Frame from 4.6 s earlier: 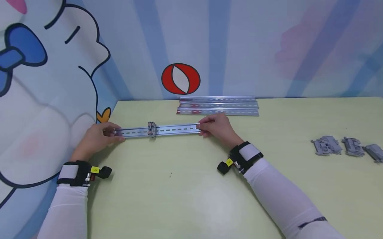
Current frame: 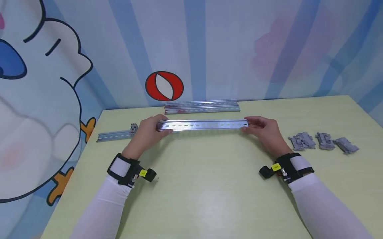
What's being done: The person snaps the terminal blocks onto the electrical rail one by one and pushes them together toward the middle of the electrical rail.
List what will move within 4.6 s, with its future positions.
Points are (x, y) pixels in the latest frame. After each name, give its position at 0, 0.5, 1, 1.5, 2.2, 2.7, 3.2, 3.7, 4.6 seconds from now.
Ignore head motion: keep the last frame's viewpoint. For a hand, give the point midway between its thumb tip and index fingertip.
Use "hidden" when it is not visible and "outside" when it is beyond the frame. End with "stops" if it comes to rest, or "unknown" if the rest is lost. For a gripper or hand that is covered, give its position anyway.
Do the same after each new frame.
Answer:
slotted metal rail: (203, 125) (208, 158) stops
gray terminal block: (297, 142) (297, 142) (297, 142) (297, 142) (297, 139) (291, 139) (271, 140) (256, 151) (253, 150)
left hand: (172, 127) (171, 159) (173, 161) (174, 160) (185, 179) (185, 179) unknown
right hand: (239, 123) (246, 151) (246, 151) (254, 141) (289, 145) (285, 140) (264, 136) (250, 146) (250, 145)

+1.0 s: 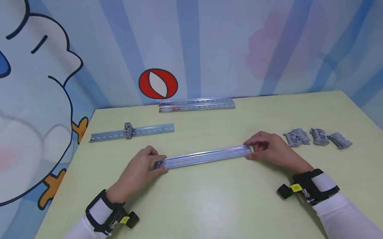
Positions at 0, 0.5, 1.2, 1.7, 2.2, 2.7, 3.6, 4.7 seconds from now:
gray terminal block: (291, 139) (291, 139) (292, 135) (286, 136) (266, 138) (252, 149) (249, 147) (248, 147)
left hand: (168, 160) (169, 160) (181, 178) (181, 178) unknown
right hand: (242, 149) (250, 138) (284, 141) (280, 137) (259, 133) (246, 144) (245, 142) (242, 143)

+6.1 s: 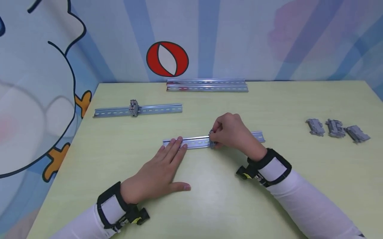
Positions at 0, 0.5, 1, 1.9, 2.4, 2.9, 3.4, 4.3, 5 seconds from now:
gray terminal block: (316, 126) (316, 126) (316, 126) (316, 126) (316, 126) (317, 125) (316, 123) (289, 123) (265, 133)
right hand: (211, 136) (209, 136) (208, 136) (294, 100) (313, 118) (309, 127) (305, 124) (280, 122) (259, 131)

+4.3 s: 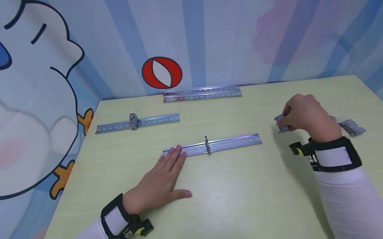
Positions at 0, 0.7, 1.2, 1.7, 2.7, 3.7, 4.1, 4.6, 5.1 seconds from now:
gray terminal block: (282, 123) (259, 135) (256, 136) (256, 136) (243, 139) (217, 143) (212, 144) stops
right hand: (273, 123) (254, 133) (256, 132) (253, 136) (239, 135) (215, 139) (210, 141) stops

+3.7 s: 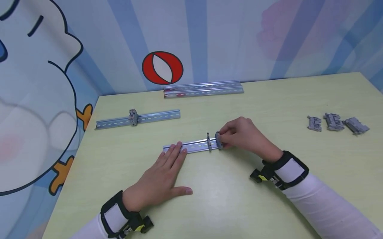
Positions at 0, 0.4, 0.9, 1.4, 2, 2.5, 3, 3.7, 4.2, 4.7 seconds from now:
gray terminal block: (218, 141) (213, 141) (212, 142) stops
right hand: (216, 136) (211, 139) (208, 140) (209, 139) (209, 139) (207, 138) (206, 138) (207, 139) (206, 139) (229, 120)

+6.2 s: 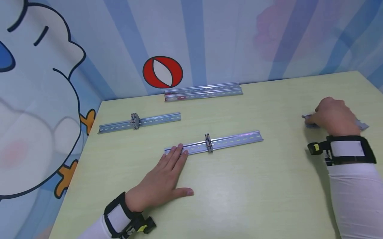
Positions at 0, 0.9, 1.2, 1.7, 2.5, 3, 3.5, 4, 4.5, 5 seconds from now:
gray terminal block: (311, 121) (305, 120) (298, 120) (279, 125) (260, 135) (257, 135) (258, 136) (256, 134) (239, 137) (231, 138)
right hand: (302, 122) (295, 117) (288, 118) (271, 122) (258, 131) (253, 128) (250, 130) (250, 132) (236, 135) (229, 136)

